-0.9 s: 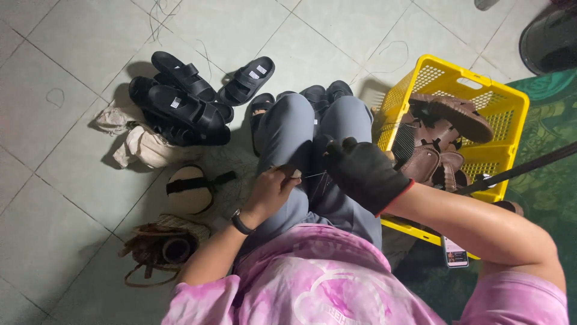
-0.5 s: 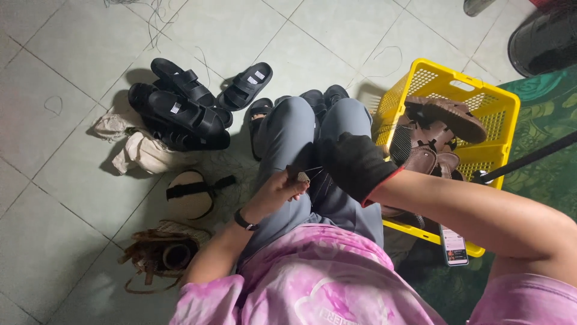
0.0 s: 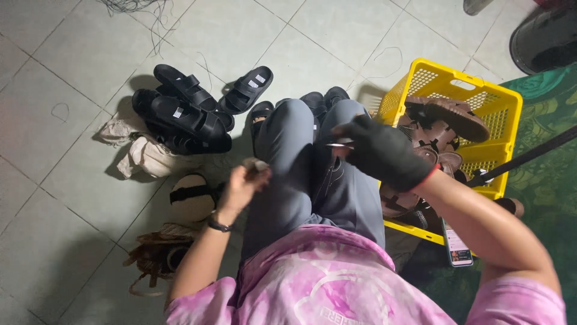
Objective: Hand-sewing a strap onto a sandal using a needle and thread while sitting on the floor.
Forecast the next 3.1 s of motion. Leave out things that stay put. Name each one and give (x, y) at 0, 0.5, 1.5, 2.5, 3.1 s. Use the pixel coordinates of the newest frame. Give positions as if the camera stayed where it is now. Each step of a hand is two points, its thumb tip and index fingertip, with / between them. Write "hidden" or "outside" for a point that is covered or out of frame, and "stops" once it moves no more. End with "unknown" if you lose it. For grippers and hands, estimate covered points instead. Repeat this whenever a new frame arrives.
black two-strap sandal: (321, 164) (321, 164) (309, 102) (320, 102) (318, 103)
red thread snips: (341, 145) (345, 163) (382, 103) (345, 144) (344, 142)
left hand: (270, 173)/(268, 172) (247, 170)/(243, 158) (312, 124)/(296, 115) (311, 130)/(298, 121) (312, 141)/(293, 121)
right hand: (341, 157)/(336, 136) (334, 169)/(341, 158) (359, 111)/(361, 99) (333, 149)/(332, 140) (329, 149)/(333, 139)

